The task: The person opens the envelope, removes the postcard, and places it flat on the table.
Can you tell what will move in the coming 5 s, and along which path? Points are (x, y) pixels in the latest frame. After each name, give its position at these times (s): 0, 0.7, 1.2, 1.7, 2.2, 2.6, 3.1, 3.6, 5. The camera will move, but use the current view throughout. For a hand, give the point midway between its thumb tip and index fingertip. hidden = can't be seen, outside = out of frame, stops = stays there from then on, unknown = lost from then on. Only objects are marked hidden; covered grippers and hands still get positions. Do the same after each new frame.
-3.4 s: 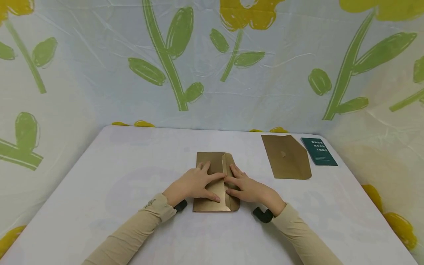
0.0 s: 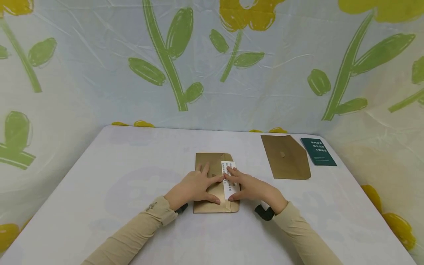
white and green postcard: (229, 180) (230, 180) (230, 180) (233, 179) (235, 179) (237, 179) (240, 180) (242, 181) (248, 187)
right hand: (227, 187) (228, 185) (226, 185) (228, 185) (229, 185) (233, 184) (235, 184) (236, 185) (242, 192)

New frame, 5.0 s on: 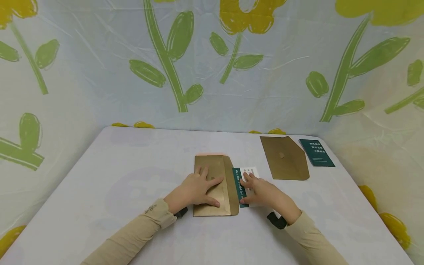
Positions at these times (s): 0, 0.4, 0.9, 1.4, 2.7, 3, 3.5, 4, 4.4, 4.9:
gold envelope: (215, 185) (214, 189) (216, 198) (227, 215) (264, 236) (268, 235) (269, 233) (281, 233) (290, 231) (298, 230)
white and green postcard: (248, 187) (252, 191) (260, 197) (273, 209) (312, 224) (319, 224) (321, 225) (333, 226) (346, 226) (354, 226)
left hand: (223, 192) (221, 196) (223, 207) (235, 225) (266, 248) (271, 250) (257, 255) (272, 255) (283, 253) (294, 253)
right hand: (241, 192) (247, 197) (253, 204) (266, 217) (303, 224) (309, 222) (310, 233) (323, 233) (337, 232) (345, 232)

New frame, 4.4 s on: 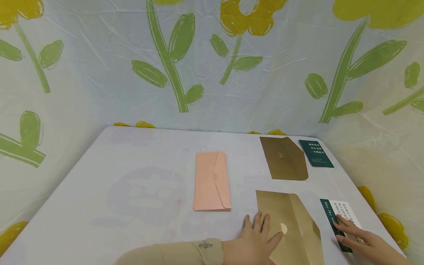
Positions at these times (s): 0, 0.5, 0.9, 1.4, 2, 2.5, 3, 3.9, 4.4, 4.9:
gold envelope: (288, 229) (296, 228) (303, 228) (310, 227) stops
white and green postcard: (344, 225) (352, 226) (358, 226) stops
left hand: (281, 251) (292, 252) (300, 251) (308, 250) (310, 249) (309, 250) (307, 249) (224, 170) (198, 158) (204, 167)
right hand: (335, 231) (343, 232) (349, 231) (353, 231) (353, 231) (353, 229) (354, 219) (304, 154) (252, 140) (220, 161)

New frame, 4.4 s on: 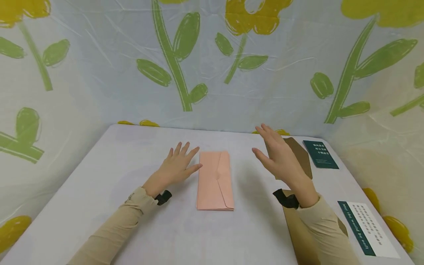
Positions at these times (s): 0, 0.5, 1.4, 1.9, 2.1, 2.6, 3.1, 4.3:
left hand: (201, 157) (207, 167) (214, 185) unknown
right hand: (256, 140) (223, 160) (218, 181) unknown

